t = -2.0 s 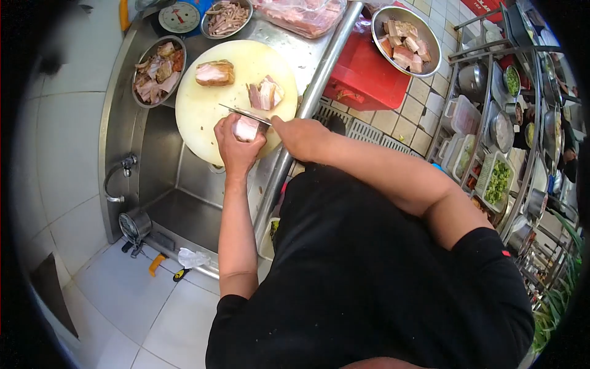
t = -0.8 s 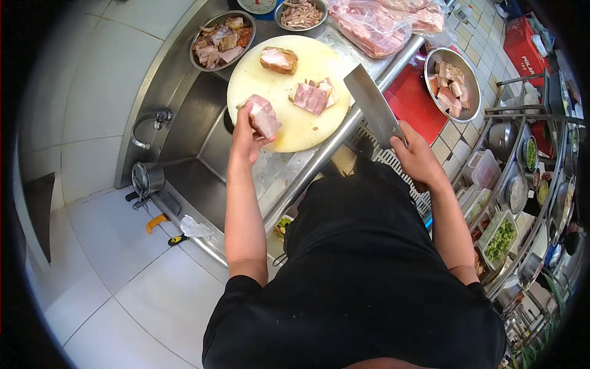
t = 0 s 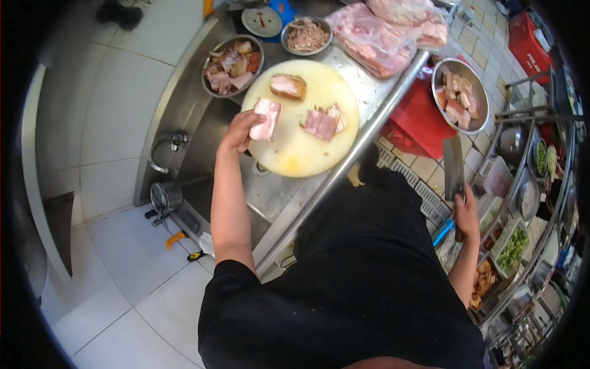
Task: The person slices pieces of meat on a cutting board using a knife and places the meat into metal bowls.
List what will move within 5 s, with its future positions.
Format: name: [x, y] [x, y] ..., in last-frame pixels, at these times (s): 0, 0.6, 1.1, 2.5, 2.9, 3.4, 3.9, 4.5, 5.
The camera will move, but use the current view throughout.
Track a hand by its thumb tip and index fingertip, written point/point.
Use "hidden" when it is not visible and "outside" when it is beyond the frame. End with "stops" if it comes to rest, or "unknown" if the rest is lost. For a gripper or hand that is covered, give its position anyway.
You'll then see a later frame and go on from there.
steel cleaver: [454, 172] [452, 203] hidden [450, 189] [414, 146] [322, 147] [311, 146] [306, 140] [306, 137]
pink pork belly block: [265, 120] outside outside outside [286, 139] [300, 147] stops
left hand: [264, 119]/[265, 113] outside outside outside [277, 135]/[276, 121] [300, 153]/[288, 137] [309, 161]/[292, 134] stops
right hand: [457, 197]/[457, 187] [453, 222]/[452, 218] [444, 237]/[443, 233] [451, 208]/[452, 201] [427, 175]/[427, 166] [357, 178]/[354, 167] [351, 186]/[349, 174] [343, 176]/[342, 170] [341, 173]/[340, 167]

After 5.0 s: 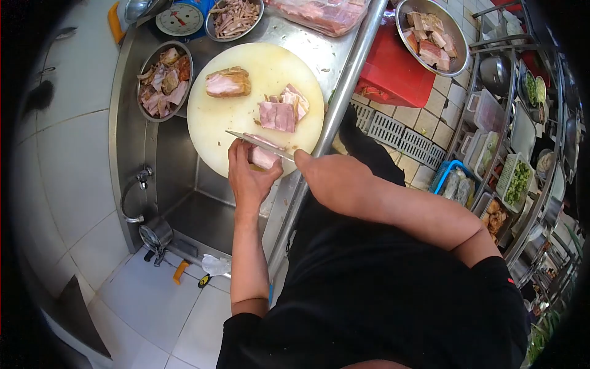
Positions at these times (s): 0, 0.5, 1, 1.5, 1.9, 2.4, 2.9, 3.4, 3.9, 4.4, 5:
steel cleaver: [263, 145] [257, 139] [262, 139] [278, 138] [314, 119] [454, 116] [444, 169] [444, 170] [442, 178] [439, 178] [428, 183]
pink pork belly block: [265, 154] [263, 151] [257, 152] [249, 151] [198, 155] [138, 7] [152, 9] [153, 8] outside [408, 23] [412, 25]
left hand: [278, 162]/[252, 141] [278, 159]/[256, 144] [277, 160]/[256, 143] [269, 163]/[239, 146] [178, 187]/[183, 137] outside outside outside outside [434, 20]/outside [515, 128]/[532, 92]
right hand: [317, 175]/[313, 167] [308, 166]/[304, 158] [309, 165]/[305, 157] [327, 163]/[320, 152] [365, 150]/[362, 138] [460, 146]/[462, 137] [447, 186]/[447, 184] [446, 185]/[446, 184] [441, 192]/[441, 191] [437, 193]/[437, 193] [428, 196]/[426, 198]

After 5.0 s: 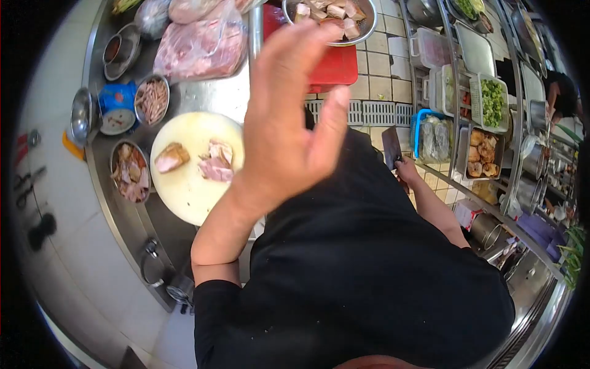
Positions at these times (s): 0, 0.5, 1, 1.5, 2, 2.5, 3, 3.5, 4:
steel cleaver: [392, 149] [404, 142] [387, 123] [411, 132] [414, 163] [412, 161] [412, 165] [410, 159] [414, 164]
left hand: [347, 95]/[337, 38] [279, 155]/[271, 129] [246, 193]/[218, 184] [264, 217]/[241, 214] [327, 206]/[304, 189] [474, 179]/[478, 148] [492, 179]/[505, 147] [496, 155]/[502, 127] [562, 207]/[573, 180]
right hand: [396, 162]/[396, 164] [408, 159]/[409, 159] [402, 146]/[405, 142] [420, 148]/[420, 143] [416, 171]/[415, 176] stops

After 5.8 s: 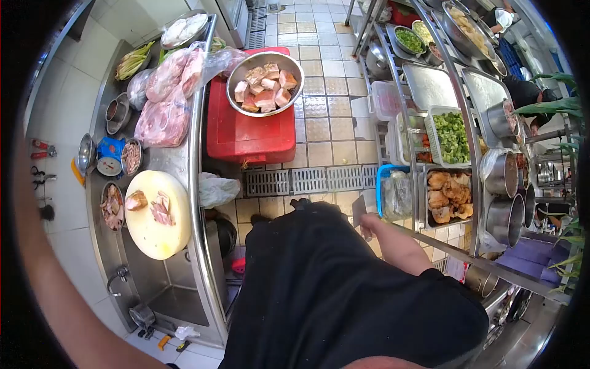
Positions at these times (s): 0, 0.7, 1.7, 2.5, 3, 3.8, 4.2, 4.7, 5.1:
steel cleaver: hidden [344, 168] [178, 213] [163, 212] [162, 221] [152, 225] stops
thin pink pork slices: [161, 215] [161, 215] [154, 238] [157, 234] [159, 237] [162, 236] stops

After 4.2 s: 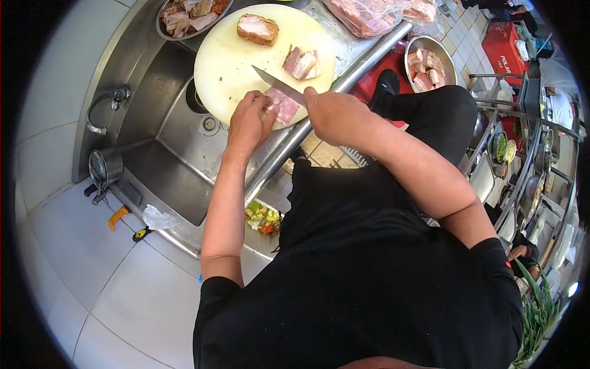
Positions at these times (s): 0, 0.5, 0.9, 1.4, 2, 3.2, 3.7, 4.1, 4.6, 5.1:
steel cleaver: [280, 86] [277, 85] [269, 80] [278, 94] [275, 91] [274, 96] [265, 87] [267, 93] [259, 86] [265, 96]
left hand: [276, 113]/[270, 102] [276, 109]/[270, 100] [276, 108]/[269, 98] [275, 108]/[269, 100] [273, 110]/[269, 101] [270, 110]/[269, 103] [267, 109]/[268, 102] [264, 109]/[266, 102] stops
right hand: [321, 115]/[320, 105] [314, 114]/[312, 104] [307, 108]/[306, 99] [310, 122]/[311, 111] [311, 120]/[311, 111] [311, 129]/[308, 115] [302, 116]/[302, 105] [301, 121]/[300, 104] [296, 120]/[296, 106] [299, 126]/[298, 113]

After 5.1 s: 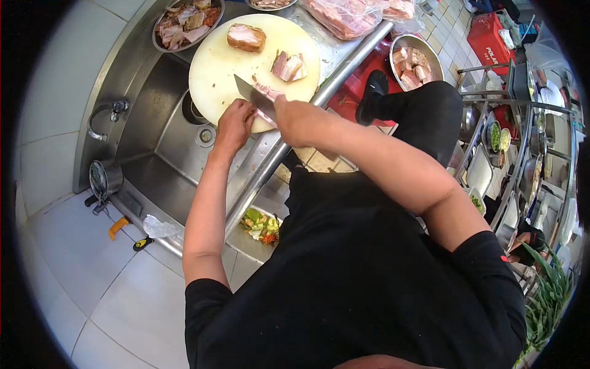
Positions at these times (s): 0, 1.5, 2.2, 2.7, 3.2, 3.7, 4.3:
steel cleaver: [256, 98] [278, 114] [321, 100] [363, 26] [352, 19] [351, 20] [363, 14]
thin pink pork slices: [265, 109] [277, 89] [277, 89] [277, 89] [287, 99] [278, 102] [227, 26]
left hand: [256, 115]/[256, 108] [255, 87]/[253, 75] [254, 83]/[253, 81] [303, 134]/[304, 125] [273, 104]/[288, 88] [264, 110]/[275, 97] [229, 31]/[226, 19]
right hand: [290, 124]/[289, 112] [322, 126]/[318, 111] [369, 114]/[366, 100] [383, 61]/[386, 56] [378, 55]/[380, 46] [375, 54]/[377, 45] [383, 49]/[384, 42]

